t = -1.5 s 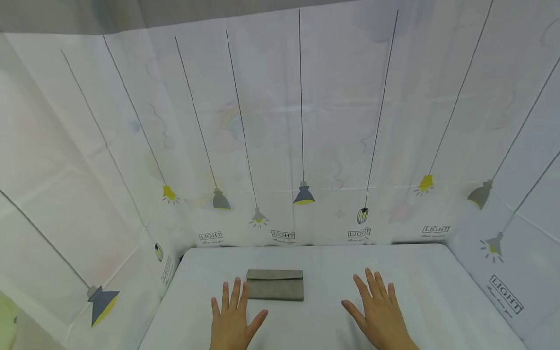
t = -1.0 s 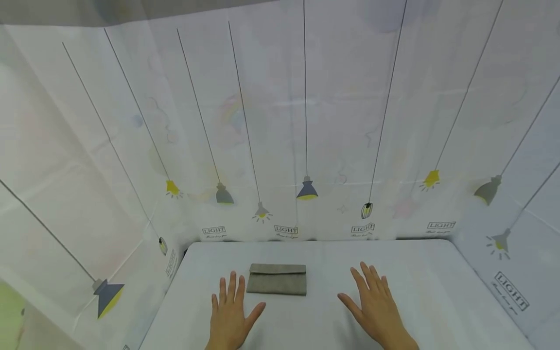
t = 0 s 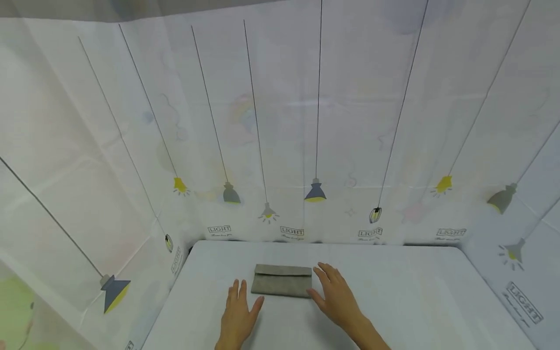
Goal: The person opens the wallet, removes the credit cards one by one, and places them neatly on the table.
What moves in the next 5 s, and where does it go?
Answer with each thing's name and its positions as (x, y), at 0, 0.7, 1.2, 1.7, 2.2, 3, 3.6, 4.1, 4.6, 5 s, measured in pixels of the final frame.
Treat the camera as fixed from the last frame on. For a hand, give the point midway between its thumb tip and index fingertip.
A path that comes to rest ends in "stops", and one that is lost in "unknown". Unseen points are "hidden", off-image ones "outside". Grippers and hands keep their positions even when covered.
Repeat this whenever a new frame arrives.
left hand: (260, 287) (260, 287) (264, 285) (270, 285) (271, 281) stops
right hand: (317, 277) (301, 273) (296, 272) stops

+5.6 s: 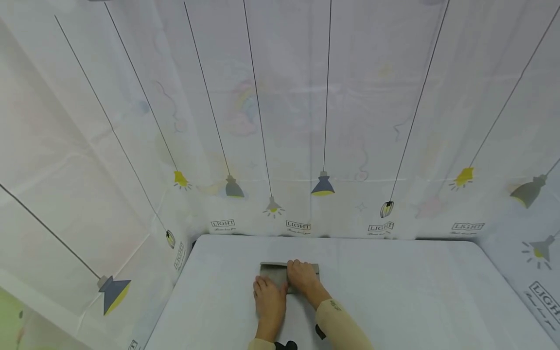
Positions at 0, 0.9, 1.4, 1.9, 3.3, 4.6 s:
gray folding wallet: (287, 278) (290, 276) (290, 275) (290, 274) (291, 275) (290, 289)
left hand: (282, 279) (282, 280) (283, 280) (282, 279) (286, 264) (276, 315)
right hand: (300, 267) (304, 258) (319, 260) stops

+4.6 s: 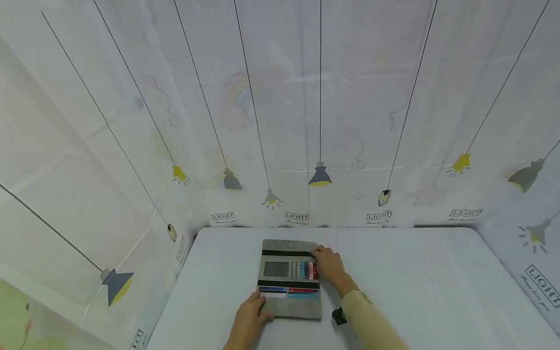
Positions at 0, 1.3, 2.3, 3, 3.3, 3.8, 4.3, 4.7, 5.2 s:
right hand: (319, 254) (317, 261) (313, 294) (311, 293) (312, 293) (311, 295) (311, 294) (312, 289) (312, 282)

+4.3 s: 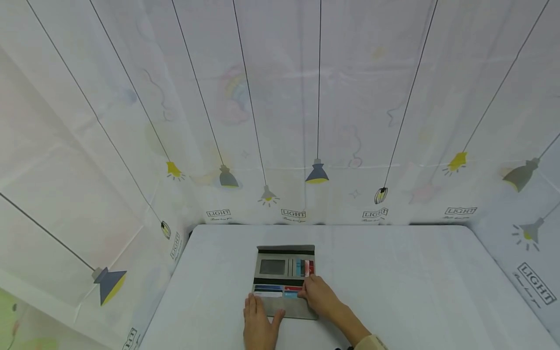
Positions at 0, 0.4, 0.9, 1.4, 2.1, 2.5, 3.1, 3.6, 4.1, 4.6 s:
teal credit card: (296, 295) (297, 293) (299, 293) (298, 292) (303, 281) (313, 274) (335, 256) (331, 245) (330, 239) (329, 239)
right hand: (308, 291) (309, 287) (308, 279) (311, 289) (317, 274) (327, 267) (351, 251) (347, 243) stops

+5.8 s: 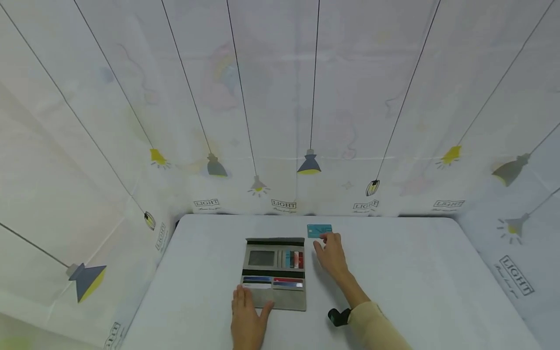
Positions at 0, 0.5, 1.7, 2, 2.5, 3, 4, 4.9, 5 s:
right hand: (324, 238) (294, 258) (272, 284) stops

